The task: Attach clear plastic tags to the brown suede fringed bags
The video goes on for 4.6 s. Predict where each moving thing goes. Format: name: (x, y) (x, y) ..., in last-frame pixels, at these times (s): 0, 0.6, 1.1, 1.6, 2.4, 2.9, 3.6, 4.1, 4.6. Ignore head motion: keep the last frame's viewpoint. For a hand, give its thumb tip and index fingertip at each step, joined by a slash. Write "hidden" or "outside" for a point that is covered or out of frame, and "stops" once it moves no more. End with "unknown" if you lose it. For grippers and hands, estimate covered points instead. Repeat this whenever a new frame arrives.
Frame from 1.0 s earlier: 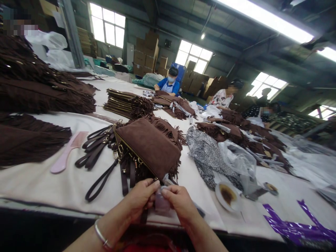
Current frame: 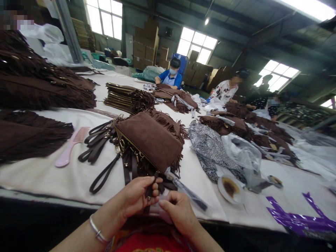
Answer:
small clear plastic sleeve: (164, 208) (162, 203) (160, 204) (162, 211) (157, 199) (154, 190) (154, 182) (153, 177) (152, 179)
left hand: (156, 180)/(160, 181) (162, 179)/(155, 187) (162, 181)/(157, 190) (162, 181)/(156, 190) (157, 181)/(154, 191) (153, 175)/(151, 182) (157, 174)/(155, 183) stops
right hand: (161, 202)/(166, 209) (161, 206)/(163, 211) (161, 205)/(161, 209) (160, 204)/(162, 209) (159, 186)/(159, 196) (159, 182)/(161, 195) (159, 181)/(158, 189) (158, 177)/(155, 178) (155, 176)/(153, 176)

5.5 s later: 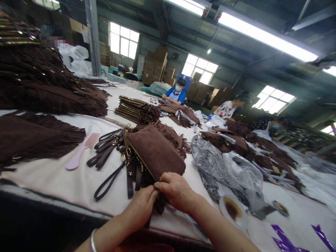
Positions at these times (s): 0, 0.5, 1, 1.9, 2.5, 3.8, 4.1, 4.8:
left hand: (158, 190)/(159, 198) (158, 186)/(157, 198) (161, 188)/(157, 200) (161, 192)/(154, 205) (164, 193)/(158, 203) unknown
right hand: (161, 190)/(157, 188) (159, 192)/(161, 195) (214, 188)/(210, 182) (162, 200)/(157, 190) (166, 200)/(160, 191) unknown

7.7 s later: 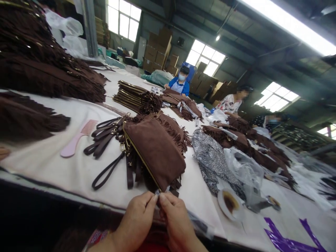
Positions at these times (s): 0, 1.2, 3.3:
small clear plastic sleeve: (158, 195) (152, 199) hidden
left hand: (158, 196)/(157, 209) (159, 183)/(153, 190) unknown
right hand: (161, 196)/(156, 205) (188, 222)/(170, 208) (169, 190)/(167, 186)

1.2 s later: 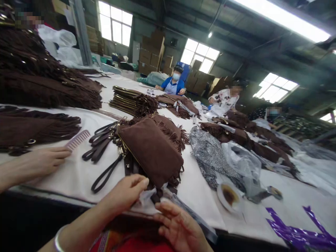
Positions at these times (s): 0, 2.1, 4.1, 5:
right hand: (181, 215)/(164, 204) (164, 187)/(163, 183) unknown

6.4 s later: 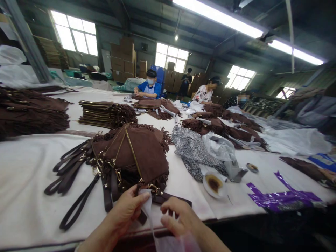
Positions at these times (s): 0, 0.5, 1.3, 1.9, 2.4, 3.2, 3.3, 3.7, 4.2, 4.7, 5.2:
long clear plastic sleeve: (150, 218) (160, 215) (166, 245) (172, 215) (166, 210) (177, 233) (177, 237) (179, 246) stops
left hand: (151, 193)/(149, 188) (150, 195)/(148, 191) (160, 210)/(158, 219) (172, 207)/(164, 210) (164, 197)/(156, 207) unknown

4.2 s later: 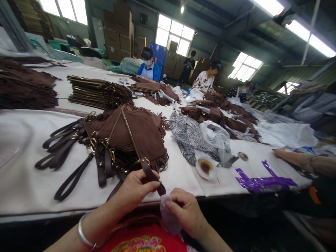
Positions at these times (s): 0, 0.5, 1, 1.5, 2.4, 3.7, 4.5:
brown suede fringed bag: (144, 135) (144, 136) (144, 134) (145, 137) (144, 136) (138, 121) (135, 122)
long clear plastic sleeve: (170, 216) (170, 213) (169, 214) (166, 208) (162, 197) (139, 169) (124, 185)
left hand: (160, 183)/(158, 179) (161, 192)/(162, 189) (150, 158)/(155, 166) (160, 174)/(161, 175) (148, 172)/(150, 176) (138, 156)/(140, 163) (121, 164)/(131, 175)
right hand: (166, 203)/(167, 209) (163, 202)/(163, 203) (165, 199)/(167, 206) (161, 183)/(161, 193) (152, 165)/(153, 175) (135, 138)/(136, 142) (125, 138)/(132, 140)

